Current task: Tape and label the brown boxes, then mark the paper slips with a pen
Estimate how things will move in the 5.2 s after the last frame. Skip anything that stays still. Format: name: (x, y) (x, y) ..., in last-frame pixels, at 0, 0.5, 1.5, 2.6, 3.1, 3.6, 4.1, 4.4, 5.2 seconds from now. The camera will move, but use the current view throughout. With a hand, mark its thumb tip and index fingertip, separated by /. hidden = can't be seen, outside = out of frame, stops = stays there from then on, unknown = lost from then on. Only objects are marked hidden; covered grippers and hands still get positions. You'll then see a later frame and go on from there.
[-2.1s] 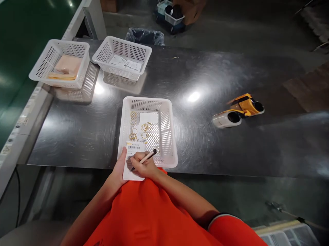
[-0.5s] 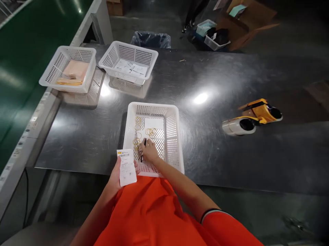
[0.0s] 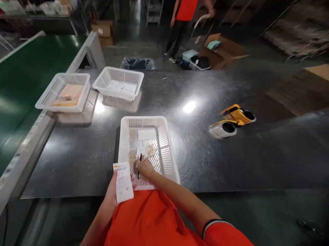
black and white pen: (140, 166) (142, 154) (154, 156) (141, 184) (141, 177) (146, 186) (148, 185) (147, 185) (146, 182)
stack of paper slips: (123, 182) (123, 182) (130, 179) (130, 177) (136, 200) (133, 184) stops
white paper slip: (143, 150) (147, 149) (146, 160) (130, 177) (137, 204) (133, 187) stops
left hand: (119, 170)/(129, 171) (120, 170)/(126, 169) (124, 166)/(138, 168) (125, 165)/(138, 163) (133, 179)/(149, 189) (129, 171)/(140, 169) stops
right hand: (140, 165)/(138, 160) (144, 161)/(139, 150) (150, 159)/(153, 155) (138, 183)/(139, 183) (134, 173)/(127, 174) (139, 183)/(131, 192) (132, 184)/(143, 192) (133, 181)/(143, 190) (133, 182)/(143, 188)

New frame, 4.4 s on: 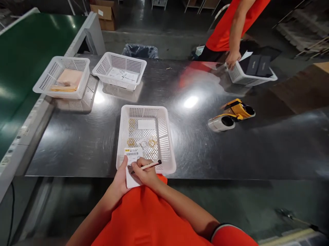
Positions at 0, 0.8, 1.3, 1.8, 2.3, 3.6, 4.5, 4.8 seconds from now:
black and white pen: (147, 167) (146, 165) (144, 165) (145, 166) (144, 145) (138, 155) (143, 159) (146, 161)
stack of paper slips: (134, 168) (134, 168) (133, 168) (133, 168) (123, 164) (130, 161) (130, 163) (131, 164)
white paper slip: (134, 167) (134, 167) (133, 167) (133, 167) (123, 164) hidden hidden hidden
white paper slip: (143, 143) (143, 143) (143, 143) (143, 143) (142, 145) (131, 158) (130, 163) (131, 163)
left hand: (129, 155)/(141, 156) (130, 156)/(140, 156) (129, 156)/(140, 156) (129, 156)/(139, 156) (117, 155)/(128, 156) (128, 150)/(135, 149) (125, 151)/(136, 150) (126, 152)/(136, 152)
right hand: (133, 163)/(142, 172) (133, 164)/(142, 170) (133, 163)/(142, 169) (132, 165)/(142, 171) (144, 144)/(141, 142) (138, 156)/(137, 155) (132, 158)/(136, 164) (133, 159)/(141, 166)

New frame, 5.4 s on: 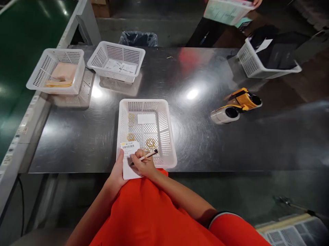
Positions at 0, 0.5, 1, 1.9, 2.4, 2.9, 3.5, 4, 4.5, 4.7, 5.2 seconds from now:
black and white pen: (144, 157) (144, 157) (144, 156) (155, 143) (151, 124) (148, 124) (157, 135) (142, 152) (141, 151) (142, 151) (145, 161)
stack of paper slips: (131, 161) (131, 161) (132, 160) (125, 159) (126, 158) (126, 156) (127, 155) (130, 159) (136, 168) (136, 169) (134, 167)
white paper slip: (131, 160) (131, 160) (132, 160) (125, 159) (126, 158) (126, 156) (127, 155) hidden hidden hidden hidden
white paper slip: (147, 119) (147, 119) (147, 119) (147, 119) (147, 119) (147, 118) (142, 138) (131, 157) (136, 168) (137, 169) (135, 166)
left hand: (125, 149)/(136, 149) (125, 149)/(136, 148) (125, 149)/(136, 149) (120, 149)/(130, 150) (120, 148)/(132, 149) (121, 145)/(131, 147) (123, 143)/(134, 143) (126, 147)/(137, 146) (129, 152)/(143, 160) (133, 152)/(146, 162) unknown
right hand: (132, 155)/(141, 161) (132, 155)/(141, 161) (132, 155)/(142, 161) (149, 141)/(152, 145) (148, 119)/(147, 121) (149, 125)/(147, 123) (149, 133)/(152, 132) (138, 153)/(137, 148) (135, 151)/(130, 147) (137, 150)/(132, 147) (140, 157)/(137, 166)

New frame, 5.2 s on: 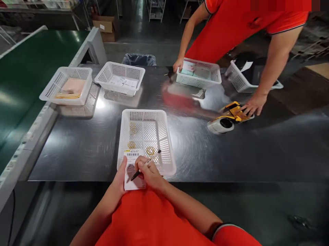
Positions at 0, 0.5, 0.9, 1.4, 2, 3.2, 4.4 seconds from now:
black and white pen: (146, 165) (146, 171) (146, 168) (147, 167) (146, 167) (173, 151) (158, 146)
stack of paper slips: (135, 173) (134, 170) (133, 170) (134, 170) (134, 170) (114, 164) hidden
white plastic basket with rubber bands: (146, 141) (146, 141) (146, 141) (146, 141) (146, 141) (146, 143) (133, 145)
white paper slip: (135, 172) (134, 170) (133, 169) (134, 169) (134, 169) (114, 164) hidden
right hand: (141, 160)/(139, 170) (134, 167)/(143, 174) (134, 164)/(143, 172) (135, 164)/(144, 171) (135, 164)/(144, 170) (167, 149)/(170, 146) (158, 146)/(158, 139)

